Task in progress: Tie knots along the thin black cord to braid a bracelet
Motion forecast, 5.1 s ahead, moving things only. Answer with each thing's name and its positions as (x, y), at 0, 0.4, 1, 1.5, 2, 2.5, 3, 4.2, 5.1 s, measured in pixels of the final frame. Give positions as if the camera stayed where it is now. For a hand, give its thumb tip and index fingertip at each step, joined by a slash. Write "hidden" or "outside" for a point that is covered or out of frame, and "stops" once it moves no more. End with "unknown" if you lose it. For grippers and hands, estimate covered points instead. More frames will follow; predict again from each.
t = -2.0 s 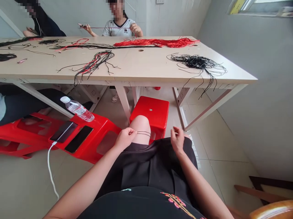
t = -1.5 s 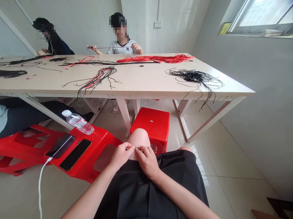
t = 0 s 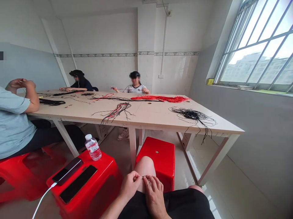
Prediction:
thin black cord: (142, 177) (143, 177) (147, 177) (146, 178) (149, 177) (150, 176) (146, 177) (147, 171) (145, 163)
left hand: (141, 176)/(139, 181) (142, 177)/(141, 181) (145, 177)/(143, 180) (142, 181)/(143, 180) (144, 177)/(143, 181) (143, 175)/(140, 180) (143, 176)/(141, 180) (145, 171)/(143, 174) (145, 163)/(142, 166)
right hand: (150, 187)/(144, 178) (151, 186)/(145, 177) (152, 189)/(148, 176) (152, 189)/(149, 176) (154, 188)/(153, 175) (154, 191)/(149, 180) (144, 200)/(148, 178) (143, 179)/(150, 164) (144, 149)/(149, 146)

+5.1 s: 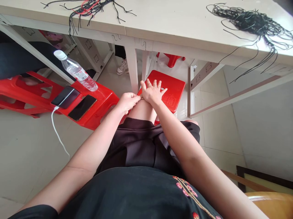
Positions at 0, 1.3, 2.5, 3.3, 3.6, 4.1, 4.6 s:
left hand: (142, 98)/(138, 101) (140, 95)/(139, 97) (137, 95)/(136, 90) (136, 94)/(138, 91) (137, 98)/(138, 96) (136, 95)/(138, 90) (138, 98)/(139, 95)
right hand: (142, 81)/(148, 79) (140, 78)/(147, 83) (139, 79)/(145, 83) stops

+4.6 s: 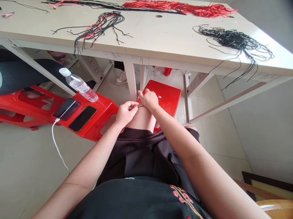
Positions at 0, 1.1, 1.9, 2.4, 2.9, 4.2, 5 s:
thin black cord: (141, 106) (141, 106) (144, 107) (147, 105) (149, 114) (143, 126) (143, 121)
left hand: (138, 108)/(138, 105) (137, 108)/(138, 106) (144, 107)/(144, 107) (144, 105)/(143, 108) (146, 111)/(143, 115) (141, 125)/(139, 127) (138, 125)/(137, 128)
right hand: (139, 91)/(144, 94) (140, 91)/(144, 95) (139, 87)/(143, 93) (149, 85)/(144, 93) (148, 116)/(150, 110) (145, 126)/(145, 126) (150, 117)/(148, 118)

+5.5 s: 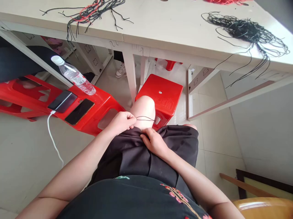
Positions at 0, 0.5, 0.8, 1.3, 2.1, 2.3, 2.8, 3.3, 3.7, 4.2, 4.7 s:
thin black cord: (145, 118) (142, 117) (142, 120) (145, 121) (140, 110) (141, 108) (141, 105) (142, 103) stops
left hand: (135, 121)/(134, 123) (136, 119)/(134, 122) (135, 121)/(134, 123) (135, 121)/(134, 124) (135, 112)/(134, 113) (136, 111)/(135, 111) (137, 106)/(135, 107) (137, 103)/(136, 105) (137, 103)/(136, 105) (137, 102)/(136, 105) (135, 100)/(135, 103)
right hand: (142, 137)/(141, 137) (140, 125)/(138, 118) (140, 126)/(143, 126) (148, 130)/(157, 119) (145, 97)/(150, 89) (146, 91)/(152, 84) (144, 84)/(143, 97) (146, 82)/(146, 95) (147, 82)/(147, 94) (147, 84)/(146, 96) (146, 84)/(145, 95)

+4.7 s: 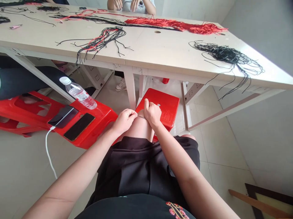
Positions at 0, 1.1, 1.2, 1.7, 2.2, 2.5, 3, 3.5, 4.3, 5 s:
left hand: (136, 114)/(136, 117) (134, 116)/(136, 110) (134, 116)/(136, 110) (133, 118)/(134, 115) (132, 116)/(133, 114) (132, 117)/(133, 116) (131, 118)/(131, 116) (129, 115)/(130, 114) (128, 116)/(129, 117) (128, 115)/(128, 118)

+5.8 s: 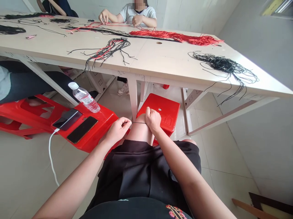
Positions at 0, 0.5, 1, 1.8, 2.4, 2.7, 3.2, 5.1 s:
thin black cord: (139, 123) (139, 123) (139, 123) (143, 124) (146, 125) (148, 128) (142, 134) (143, 136)
left hand: (131, 122)/(131, 125) (131, 121)/(131, 125) (132, 123)/(132, 122) (143, 123)/(144, 127) (141, 123)/(140, 126) (140, 126)/(138, 129) (140, 133)/(139, 137) (138, 134)/(137, 136)
right hand: (148, 108)/(147, 117) (149, 108)/(146, 116) (148, 108)/(146, 116) (148, 108)/(145, 116) (147, 131)/(149, 129) (129, 165)/(133, 167) (142, 136)/(139, 136) unknown

